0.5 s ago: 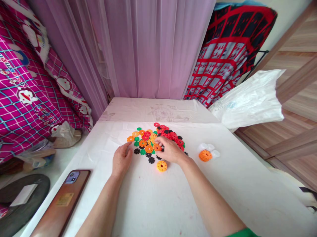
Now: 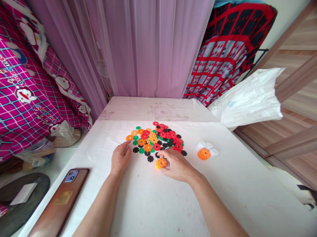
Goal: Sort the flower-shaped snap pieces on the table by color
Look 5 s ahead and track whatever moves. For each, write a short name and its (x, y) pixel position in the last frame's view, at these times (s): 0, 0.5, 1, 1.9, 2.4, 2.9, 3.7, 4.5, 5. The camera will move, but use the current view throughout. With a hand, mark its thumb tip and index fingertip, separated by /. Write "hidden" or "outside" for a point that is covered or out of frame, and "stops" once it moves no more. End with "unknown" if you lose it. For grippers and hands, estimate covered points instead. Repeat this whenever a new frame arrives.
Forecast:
orange flower piece: hidden hidden (156, 139) (161, 163) (161, 163) (161, 164) (161, 164) hidden hidden
orange flower piece: hidden hidden hidden hidden hidden (153, 137) (160, 150) (161, 162) (161, 162)
left hand: (129, 147)/(130, 141) (129, 147)/(130, 141) (128, 148)/(130, 141) (122, 147)/(121, 141) stops
right hand: (165, 167)/(157, 157) (163, 165)/(157, 157) (153, 141)/(155, 139) (165, 167)/(157, 157) (164, 165)/(158, 156) (154, 138)/(152, 137) (160, 153)/(158, 144) (164, 168)/(158, 155) (163, 169)/(157, 154)

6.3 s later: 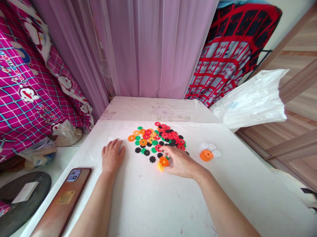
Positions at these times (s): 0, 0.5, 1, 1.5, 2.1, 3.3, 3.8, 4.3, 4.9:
stack of orange flower pieces: (162, 165) (162, 165) (162, 165) (163, 165) (163, 165) (196, 165) (196, 165) (196, 162) (198, 156)
orange flower piece: (164, 161) (164, 163) (164, 163) (164, 163) (164, 163) (196, 164) (197, 164) (197, 160) (199, 154)
right hand: (168, 166)/(159, 151) (169, 169)/(159, 153) (167, 168)/(159, 153) (165, 170)/(157, 157) (166, 172)/(158, 153) (194, 169)/(197, 154) (202, 176)/(202, 165) (197, 174)/(189, 168) (197, 167)/(191, 163)

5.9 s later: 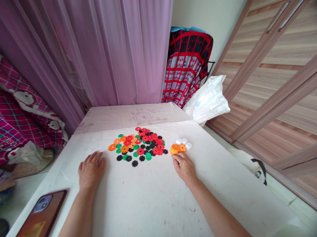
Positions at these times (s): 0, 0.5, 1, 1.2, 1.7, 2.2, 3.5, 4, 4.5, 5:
pile of mixed-color flower pieces: (139, 145) (139, 145) (138, 145) (137, 144) (135, 144) (135, 150) (133, 151) stops
left hand: (102, 157)/(101, 153) (102, 158)/(101, 153) (104, 161)/(103, 156) (104, 163)/(103, 157) (104, 164)/(103, 158) (109, 154)/(107, 148) (112, 162)/(114, 154) (117, 163)/(120, 157) (123, 156)/(122, 149) (117, 157)/(118, 155)
right hand: (175, 158)/(171, 157) (170, 161)/(165, 162) (152, 154)/(154, 143) (150, 146)/(156, 138) (140, 149)/(142, 141) (138, 134)/(137, 133) (143, 153)/(141, 148) (144, 154)/(141, 149) (142, 155)/(138, 155) (148, 149)/(145, 150)

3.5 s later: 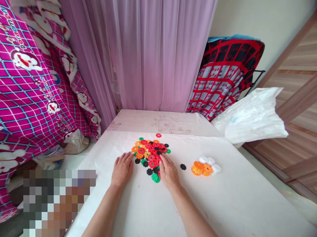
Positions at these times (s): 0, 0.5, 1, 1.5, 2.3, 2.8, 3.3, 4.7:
pile of mixed-color flower pieces: (152, 155) (152, 155) (152, 156) (151, 157) (152, 153) (151, 151) (150, 148) (143, 149)
orange flower piece: hidden hidden hidden hidden (171, 155) (173, 157) (157, 169) (158, 171)
left hand: (132, 161)/(134, 154) (136, 163)/(139, 158) (142, 158)/(142, 151) (137, 157)/(138, 156) (161, 177)/(162, 167) (167, 172)/(170, 168) (148, 164)/(152, 161) (137, 156)/(140, 151)
right hand: (162, 161)/(160, 155) (162, 162)/(159, 156) (160, 162)/(156, 161) (167, 158)/(164, 158) (173, 155)/(171, 154) (176, 156)/(174, 155) (160, 165)/(158, 165) (147, 155)/(146, 150)

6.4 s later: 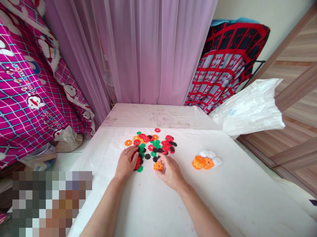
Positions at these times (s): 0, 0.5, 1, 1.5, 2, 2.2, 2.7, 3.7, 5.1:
orange flower piece: (155, 138) (155, 138) (155, 138) (155, 136) (154, 136) (157, 136) (159, 165) stops
left hand: (138, 152)/(140, 148) (138, 152)/(140, 148) (138, 152)/(139, 148) (138, 153)/(139, 148) (138, 153)/(139, 148) (138, 153)/(139, 149) (139, 153)/(140, 148) (138, 153)/(140, 148) (127, 149)/(129, 144)
right hand: (160, 170)/(157, 155) (157, 170)/(156, 155) (156, 147)/(154, 147) (155, 139)/(154, 133) (155, 141)/(153, 135) (156, 139)/(157, 132) (161, 170)/(158, 164) (159, 169)/(157, 164) (147, 143)/(147, 137)

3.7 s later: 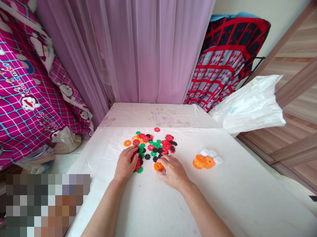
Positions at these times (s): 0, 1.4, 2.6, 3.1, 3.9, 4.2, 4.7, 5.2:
orange flower piece: hidden (147, 140) (159, 165) (159, 165) (159, 167) (159, 167) hidden hidden
orange flower piece: hidden hidden (148, 137) (148, 137) (148, 138) (153, 147) (159, 165) (159, 166)
left hand: (137, 153)/(139, 149) (126, 150)/(128, 145) stops
right hand: (159, 170)/(157, 164) (146, 143)/(146, 137) (159, 169)/(160, 153) (158, 169)/(159, 153) (147, 140)/(147, 135) (153, 150)/(153, 139) (161, 170)/(158, 158) (162, 165)/(158, 157)

